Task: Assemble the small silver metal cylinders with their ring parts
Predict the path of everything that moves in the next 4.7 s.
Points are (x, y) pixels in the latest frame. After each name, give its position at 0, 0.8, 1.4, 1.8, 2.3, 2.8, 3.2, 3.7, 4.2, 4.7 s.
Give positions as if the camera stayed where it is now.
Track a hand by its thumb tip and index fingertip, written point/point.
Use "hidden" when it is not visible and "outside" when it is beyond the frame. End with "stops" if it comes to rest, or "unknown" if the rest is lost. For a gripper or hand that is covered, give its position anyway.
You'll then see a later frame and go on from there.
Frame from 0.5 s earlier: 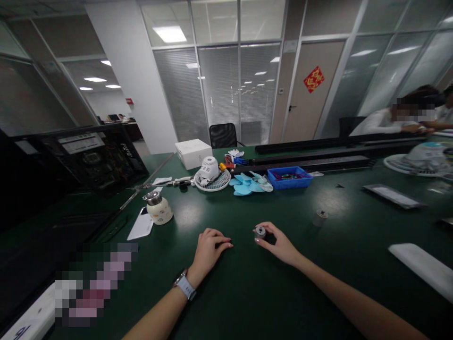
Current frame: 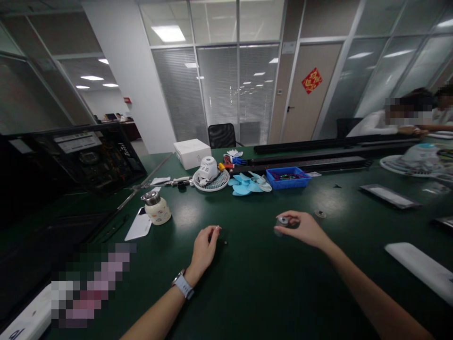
silver metal cylinder: (281, 226) (327, 231) stops
silver metal cylinder: (319, 216) (319, 216) (319, 216) (319, 216) (319, 216) (319, 216) (316, 218) (251, 231) (252, 239) (245, 248)
small metal ring: (226, 243) (226, 243) (226, 243) (335, 218) (331, 224) hidden hidden hidden hidden hidden
left hand: (218, 229)/(221, 229) (219, 229)/(221, 231) (219, 230)/(221, 232) (220, 230)/(221, 232) (220, 230)/(221, 231) (220, 230)/(221, 232) (220, 231)/(221, 231) (222, 232)/(223, 232) (226, 234)/(228, 232) (234, 241)/(236, 238)
right hand: (278, 229)/(277, 221) (315, 221)/(314, 209) (230, 243)/(230, 239) (336, 221)/(334, 217) (334, 227)/(332, 224) (317, 217)/(328, 212) (313, 213)/(321, 213) (257, 220)/(250, 214) (247, 235)/(246, 229) (241, 259)/(235, 240)

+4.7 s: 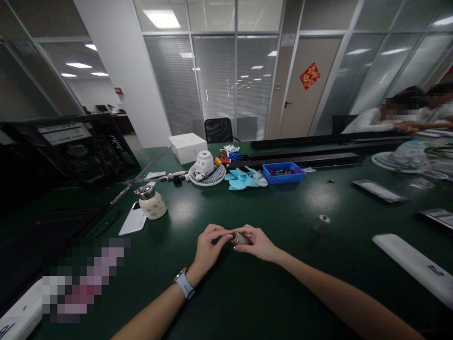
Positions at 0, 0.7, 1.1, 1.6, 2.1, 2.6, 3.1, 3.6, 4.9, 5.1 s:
silver metal cylinder: (321, 224) (321, 224) (321, 224) (321, 224) (321, 224) (321, 224) (321, 224) (321, 224) (262, 234) (248, 245)
silver metal cylinder: (240, 240) (255, 228) (256, 227) (280, 206) (313, 211) stops
small metal ring: (233, 235) (228, 240) (227, 238) (225, 235) (225, 235) (225, 235) (226, 236) (318, 201) hidden hidden
left hand: (229, 233)/(232, 231) (228, 238)/(227, 229) (223, 229)/(224, 227) (216, 227)/(219, 238) (215, 228)/(219, 239) (216, 225)/(218, 233) (216, 225)/(218, 234) (217, 225)/(218, 235) (226, 229)/(230, 231) (235, 239)/(239, 232)
right hand: (236, 250)/(231, 233) (251, 238)/(252, 221) (251, 234)/(252, 222) (278, 207)/(279, 199) (309, 207)/(313, 206) (247, 235)/(245, 222) (230, 236)/(228, 235) (320, 204)/(319, 203) (261, 236)/(254, 230) (242, 244)/(239, 248)

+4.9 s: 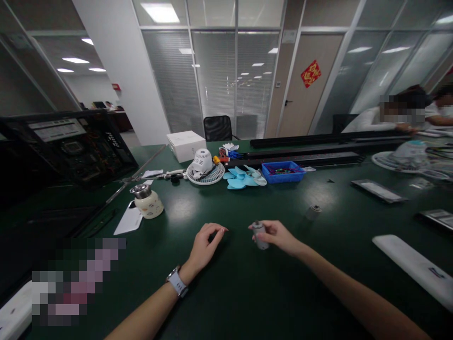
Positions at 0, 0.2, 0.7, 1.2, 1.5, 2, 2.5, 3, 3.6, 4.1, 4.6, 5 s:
silver metal cylinder: (260, 236) (246, 247) (243, 243) (252, 228) (253, 228) (264, 226) (319, 221) (322, 225) stops
silver metal cylinder: (313, 212) (313, 212) (313, 212) (313, 212) (313, 212) (313, 212) (313, 212) (313, 212) (313, 212) (313, 212) (314, 213) (287, 202)
small metal ring: hidden (238, 238) (226, 231) (226, 237) (221, 235) (221, 235) (221, 235) (221, 235) (236, 223) (324, 218) hidden hidden
left hand: (224, 230)/(228, 232) (233, 240)/(237, 232) (225, 233)/(227, 233) (226, 237)/(225, 233) (215, 224)/(220, 224) (216, 224)/(220, 230) (216, 225)/(220, 230) (214, 223)/(217, 225) (214, 223)/(216, 225) (215, 224)/(217, 225) stops
right hand: (260, 237)/(253, 231) (240, 246)/(237, 249) (239, 249)/(236, 238) (248, 237)/(248, 222) (246, 234)/(251, 224) (265, 221)/(260, 214) (315, 225)/(320, 219) (261, 228)/(257, 218) (241, 226)/(238, 222) (329, 220)/(324, 219) (306, 210)/(318, 209) (286, 205)/(290, 199)

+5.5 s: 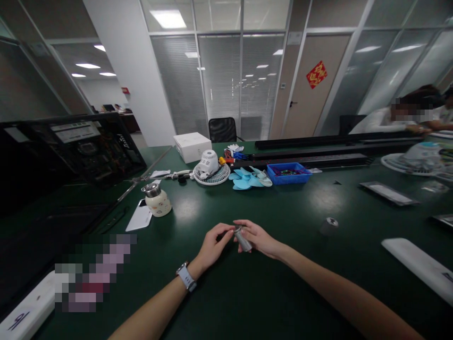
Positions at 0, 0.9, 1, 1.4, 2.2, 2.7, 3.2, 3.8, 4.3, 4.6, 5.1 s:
silver metal cylinder: (243, 240) (259, 225) (260, 224) (261, 227) (270, 218) (322, 210) stops
small metal ring: (236, 230) (230, 231) (231, 233) (230, 234) (230, 234) (230, 234) (230, 234) (273, 208) (323, 204) (324, 201) (321, 206)
left hand: (233, 232)/(237, 229) (229, 232)/(230, 229) (230, 235)/(231, 232) (226, 228)/(228, 225) (226, 227)/(228, 225) (228, 229)/(229, 226) (223, 227)/(225, 222) stops
right hand: (240, 230)/(234, 224) (255, 233)/(252, 220) (257, 230)/(254, 219) (257, 237)/(258, 221) (270, 212)/(263, 211) (316, 207)/(322, 205) (266, 217)/(265, 208) (277, 212)/(274, 208) (324, 206)/(326, 205) (326, 205)/(328, 205) (322, 207)/(324, 208)

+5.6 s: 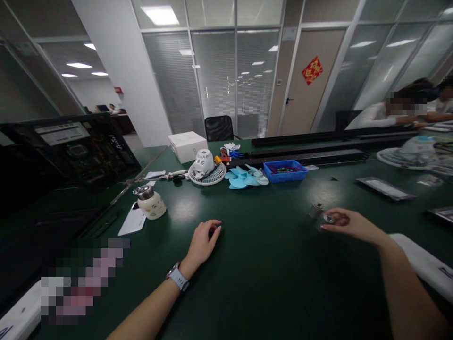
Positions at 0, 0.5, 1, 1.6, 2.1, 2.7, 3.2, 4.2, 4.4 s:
silver metal cylinder: (326, 222) (263, 226) (235, 241) (262, 232) (260, 230) (257, 230) (324, 220) (327, 224) (327, 224)
small metal ring: hidden hidden (232, 233) (228, 232) (228, 233) (227, 234) (223, 235) (220, 236) (253, 216)
left hand: (220, 229)/(221, 223) (224, 230)/(226, 224) (230, 237)/(235, 230) (226, 233)/(228, 230) (227, 234)/(228, 231) (226, 235)/(227, 231) (206, 221)/(207, 217) (196, 221)/(199, 222) (195, 222)/(200, 222)
right hand: (325, 225)/(324, 216) (263, 234)/(255, 214) (231, 254)/(235, 238) (261, 223)/(250, 224) (257, 230)/(254, 222) (255, 237)/(255, 226) (326, 225)/(328, 218) (222, 236)/(222, 233) (258, 220)/(255, 217)

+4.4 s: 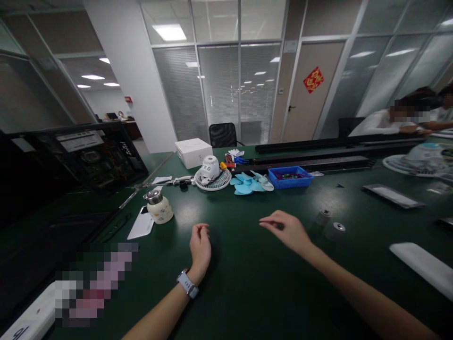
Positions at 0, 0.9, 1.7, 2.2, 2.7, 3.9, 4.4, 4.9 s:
silver metal cylinder: (323, 217) (323, 217) (307, 205) (248, 248) (248, 248) (264, 230) (319, 209) (324, 215)
small metal ring: (260, 222) (335, 224) hidden hidden hidden hidden hidden hidden
small metal ring: hidden hidden hidden (239, 243) (236, 239) (229, 240) stops
left hand: (203, 226)/(206, 227) (204, 226)/(207, 226) (213, 225)/(215, 224) (238, 242)/(241, 239) (234, 239)/(236, 239) (205, 224)/(206, 223) stops
right hand: (265, 226)/(262, 222) (339, 226)/(336, 223) (301, 213)/(304, 206) (244, 257)/(244, 247) (244, 256)/(244, 243) (266, 225)/(256, 222) (312, 211)/(318, 206) (313, 208)/(320, 197)

